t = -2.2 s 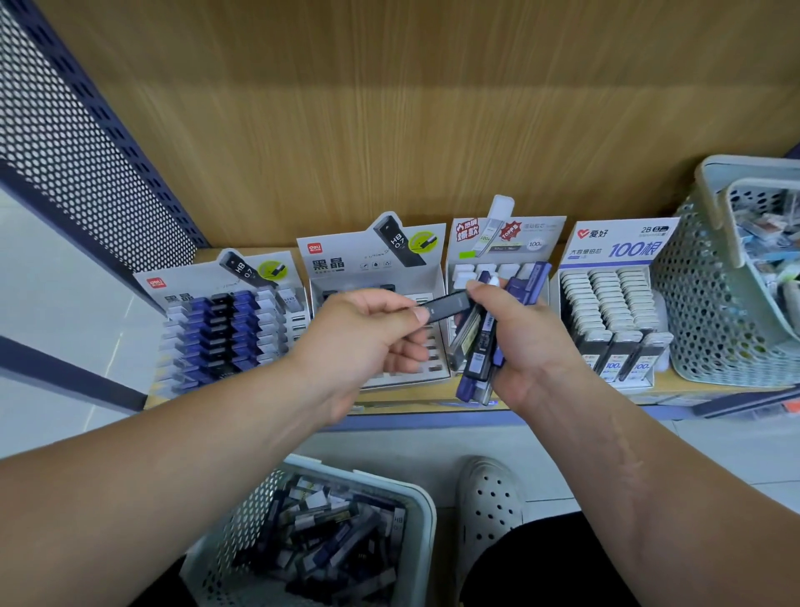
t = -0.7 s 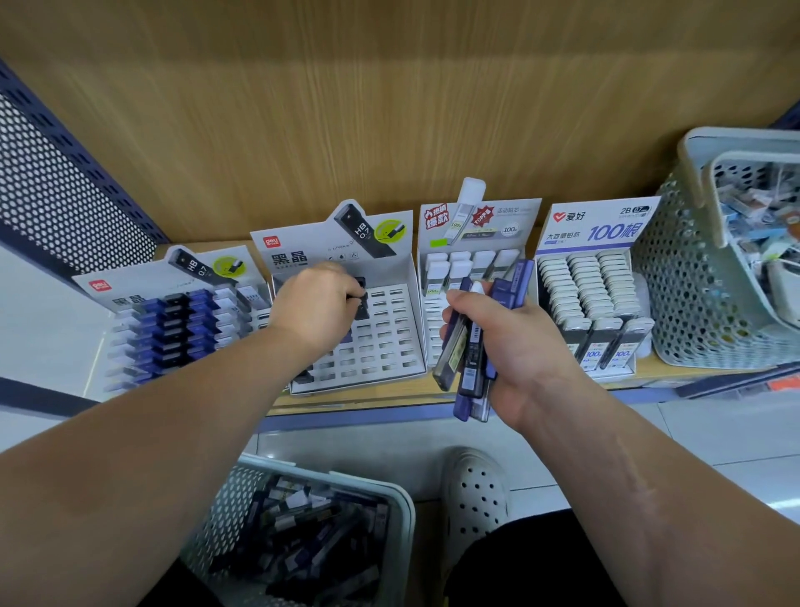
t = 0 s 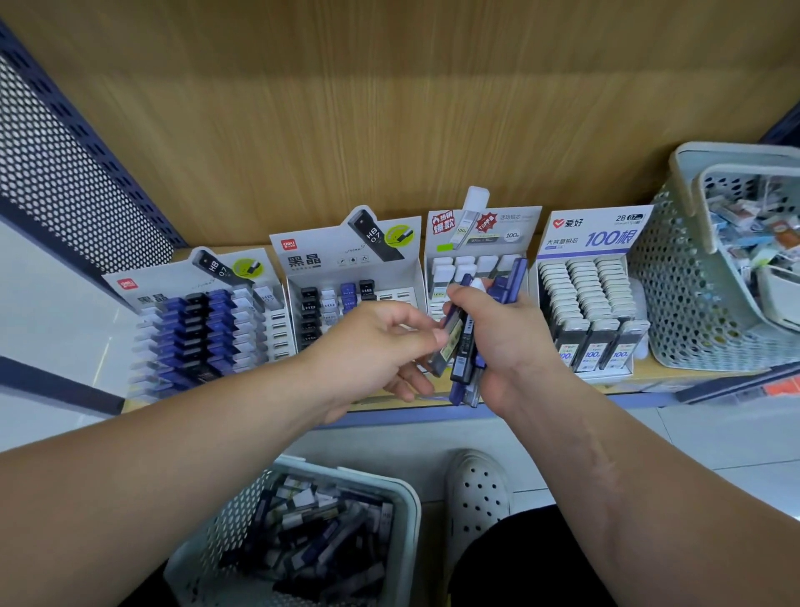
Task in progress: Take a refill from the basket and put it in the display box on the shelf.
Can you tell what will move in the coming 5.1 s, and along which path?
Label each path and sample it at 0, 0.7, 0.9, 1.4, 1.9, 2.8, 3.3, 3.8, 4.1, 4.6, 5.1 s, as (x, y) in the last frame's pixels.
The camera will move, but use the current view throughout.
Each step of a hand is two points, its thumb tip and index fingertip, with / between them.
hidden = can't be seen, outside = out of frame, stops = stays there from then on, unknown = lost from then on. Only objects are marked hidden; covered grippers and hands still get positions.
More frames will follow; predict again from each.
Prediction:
bunch of pencil lead refill cases: (472, 335) (447, 344) (460, 343) (517, 347) (516, 366) (581, 336) (591, 329) (592, 328) (593, 328) (599, 325) (592, 322)
clear refill case with white cap: (449, 338) (423, 334) (431, 344) (463, 358) (474, 384) (499, 272) (493, 269) stops
blue lead refill case: hidden hidden hidden (502, 327) (526, 324) (567, 320) (578, 311) (581, 311) (581, 310) (587, 303) (579, 301)
black lead refill case: (464, 354) (438, 346) (453, 341) (507, 351) (499, 373) (570, 343) (580, 334) (581, 334) (582, 333) (587, 327) (580, 324)
left hand: (445, 337)/(440, 337) (404, 362)/(398, 359) (414, 366)/(406, 362) (440, 394)/(468, 337) (485, 418)/(495, 346) (504, 266)/(501, 262) (496, 260)/(495, 257) (491, 259)/(488, 255) (494, 266)/(492, 269) (484, 270)/(498, 256) (484, 277)/(494, 260)
right hand: (449, 288)/(455, 290) (425, 293)/(428, 298) (444, 287)/(445, 294) (504, 295)/(511, 298) (488, 316)/(488, 314) (574, 294)/(576, 291) (586, 281)/(595, 283) (589, 280)/(603, 281) (590, 279)/(605, 279) (593, 273)/(603, 274) (585, 272)/(594, 273)

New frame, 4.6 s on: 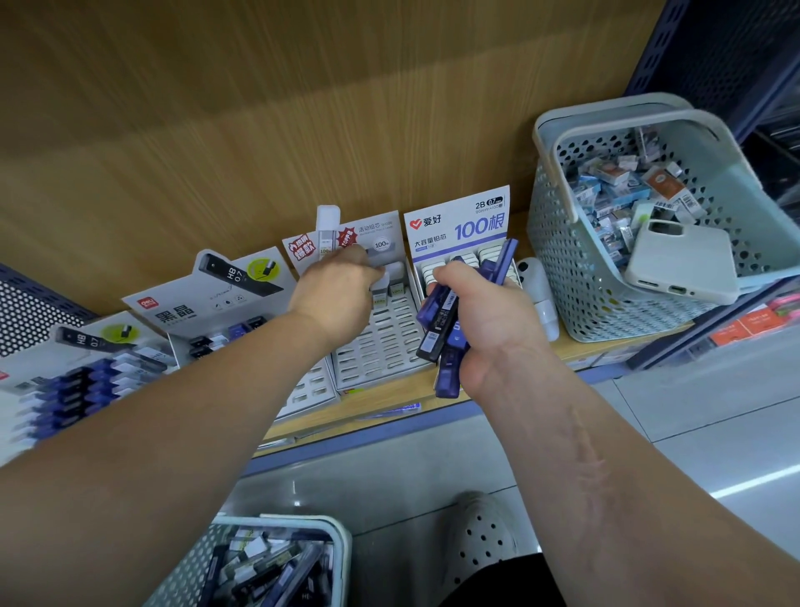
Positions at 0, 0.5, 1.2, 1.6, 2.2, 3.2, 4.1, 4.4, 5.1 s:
bunch of pencil lead refill cases: (448, 325) (443, 323) (406, 343) (353, 351) (297, 365) (323, 355) (325, 354) (319, 359) (333, 352)
blue lead refill case: (431, 305) (426, 304) (365, 330) (277, 338) (174, 355) (217, 386) hidden hidden (229, 390)
black lead refill case: (436, 330) (431, 328) (387, 353) (329, 361) (267, 384) (296, 366) (286, 364) (246, 359) (228, 345)
blue lead refill case: hidden hidden hidden hidden (302, 369) (328, 351) (329, 356) (319, 359) (333, 348)
left hand: (363, 285)/(380, 266) (362, 292)/(376, 271) (354, 343)/(362, 296) (282, 358)/(282, 326) (157, 346)/(158, 322) (217, 374)/(231, 365) (310, 390)/(289, 355) (248, 365)/(249, 354) (228, 336)/(230, 328)
right hand: (429, 274)/(442, 272) (424, 273)/(436, 272) (365, 305)/(376, 298) (300, 314)/(310, 316) (232, 338)/(245, 342) (271, 319)/(285, 322) (268, 319)/(290, 315) (250, 302)/(284, 317) (281, 284)/(298, 314)

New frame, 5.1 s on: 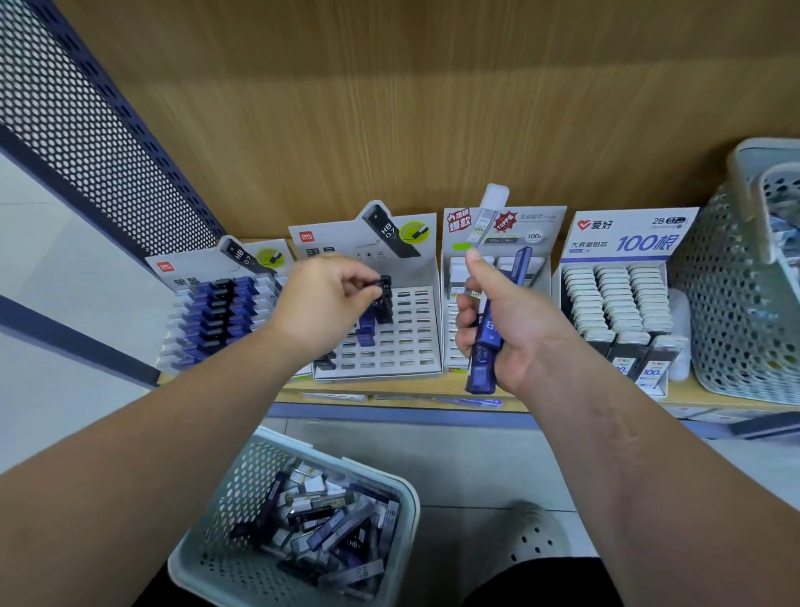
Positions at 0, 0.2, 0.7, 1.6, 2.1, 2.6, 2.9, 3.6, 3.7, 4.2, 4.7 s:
bunch of pencil lead refill cases: (488, 329) (490, 329) (495, 327) (499, 320) (494, 325) (472, 336) (472, 334) (473, 335) (474, 335) (477, 328) (492, 312)
black lead refill case: (379, 295) (384, 305) (384, 312) stops
blue lead refill case: (489, 325) (490, 327) (495, 323) (494, 326) (485, 318) (410, 294) (327, 297) (360, 341) (360, 342) (364, 347) hidden
blue lead refill case: hidden hidden hidden hidden hidden (470, 380) (471, 379) (473, 375) (474, 376) (470, 363) (474, 340)
left hand: (376, 287)/(378, 279) (386, 295)/(388, 290) (379, 308)/(382, 301) (495, 364)/(478, 324) (471, 330)/(481, 311) (380, 272)/(382, 255) (318, 279)/(320, 271) (351, 333)/(360, 330) (345, 333)/(356, 337) (353, 330)/(368, 331) (431, 324)/(433, 336)
right hand: (458, 251)/(461, 283) (460, 256)/(462, 282) (461, 253)/(466, 275) (481, 244)/(486, 272) (470, 241)/(468, 265) (422, 286)/(437, 288) (422, 289)/(441, 291) (427, 288)/(438, 290) (428, 287)/(441, 291) (447, 273)/(455, 279) (477, 253)/(481, 255)

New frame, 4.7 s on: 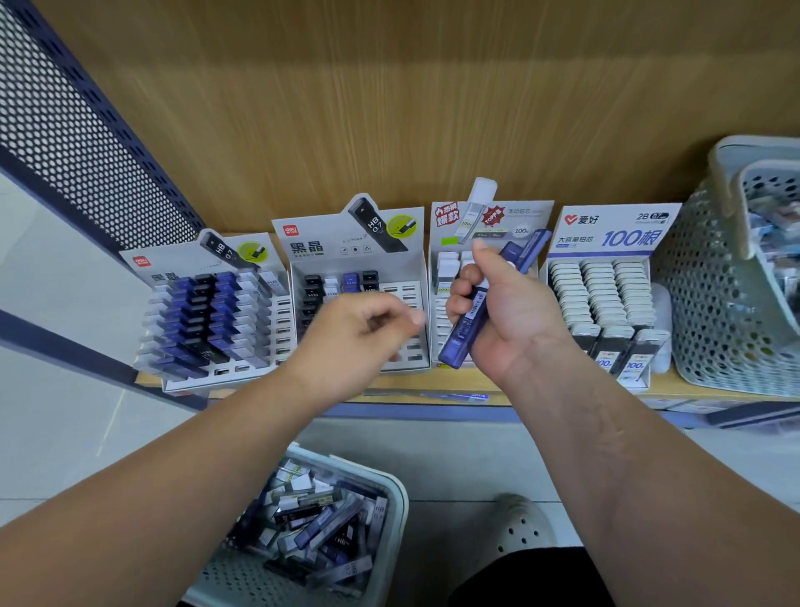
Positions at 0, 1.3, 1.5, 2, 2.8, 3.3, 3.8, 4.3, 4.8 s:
bunch of pencil lead refill cases: (481, 307) (292, 355) (362, 324) (462, 308) (462, 308) (450, 296) (430, 272) (474, 299) (617, 294)
blue lead refill case: (462, 335) (199, 344) (241, 298) (349, 303) (344, 350) hidden hidden hidden hidden
clear refill case with white cap: hidden (296, 405) (356, 361) (450, 342) (449, 344) (433, 328) (389, 340) (408, 361) (456, 288)
left hand: (420, 319)/(422, 332) (184, 307)/(189, 310) (236, 283)/(234, 278) (351, 297)/(350, 295) (339, 341)/(344, 344) (370, 331)/(365, 338) (396, 378)/(394, 347) (421, 330)/(431, 312) (445, 271)/(447, 247)
right hand: (466, 247)/(470, 250) (248, 320)/(252, 319) (337, 289)/(337, 289) (438, 267)/(434, 263) (440, 267)/(435, 263) (434, 239)/(429, 251) (396, 252)/(388, 275) (443, 290)/(438, 307) (590, 275)/(578, 282)

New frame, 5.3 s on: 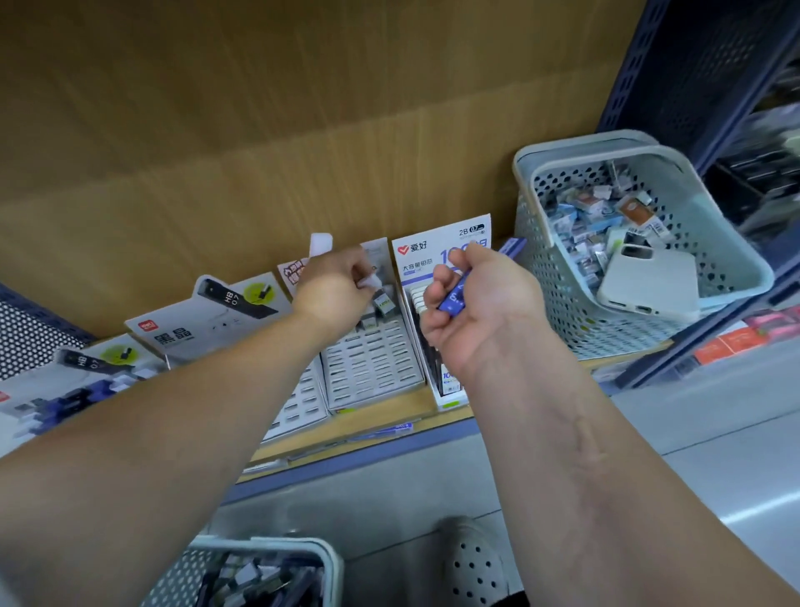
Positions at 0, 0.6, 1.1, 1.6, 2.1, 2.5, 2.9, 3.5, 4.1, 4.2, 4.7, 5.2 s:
bunch of pencil lead refill cases: (465, 288) (462, 292) (462, 292) (446, 285) (340, 335) hidden hidden hidden hidden hidden hidden hidden
clear refill case with white cap: (376, 292) (384, 299) (384, 302) (386, 306) hidden hidden hidden hidden hidden hidden hidden hidden
blue lead refill case: hidden hidden hidden hidden (327, 345) (192, 379) (116, 441) (222, 336) (267, 340) stops
blue lead refill case: hidden hidden hidden hidden (347, 317) (284, 332) (195, 362) (316, 317) (327, 316) (326, 315) (320, 313) (309, 311)
left hand: (368, 285)/(370, 279) (377, 292)/(377, 290) (378, 293)/(379, 293) (374, 302)/(389, 299) (309, 298)/(329, 307) (158, 388)/(140, 389) (121, 449)/(129, 395) (216, 330)/(212, 328) (261, 330)/(260, 330) (260, 330)/(260, 332) (252, 326)/(260, 334) (258, 344)/(271, 336)
right hand: (460, 255)/(445, 257) (458, 257)/(443, 259) (459, 258)/(442, 263) (433, 253)/(417, 264) (310, 287)/(281, 347) (244, 320)/(225, 366) (152, 362)/(145, 403) (311, 284)/(282, 311) (326, 286)/(308, 287) (324, 286)/(308, 287) (318, 286)/(303, 285) (308, 310)/(300, 299)

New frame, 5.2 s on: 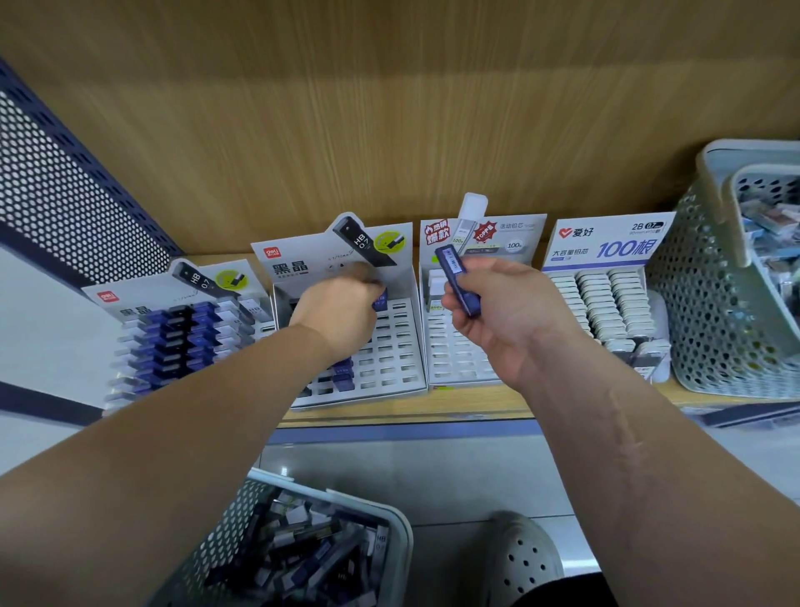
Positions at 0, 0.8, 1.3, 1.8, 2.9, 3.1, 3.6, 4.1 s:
blue lead refill case: (459, 280) (375, 281) (392, 298) (379, 304) (377, 310) stops
left hand: (367, 299)/(377, 293) (342, 281)/(351, 301) (322, 361)/(299, 306) (320, 363)/(299, 304) (322, 364)/(300, 304) (316, 362)/(295, 302) (155, 483)/(139, 468) (149, 564)/(168, 555)
right hand: (459, 279)/(452, 265) (384, 280)/(386, 268) (404, 294)/(397, 287) (388, 299)/(375, 293) (373, 311)/(388, 327) (365, 324)/(378, 338) (377, 400)/(364, 403) (302, 585)/(312, 546)

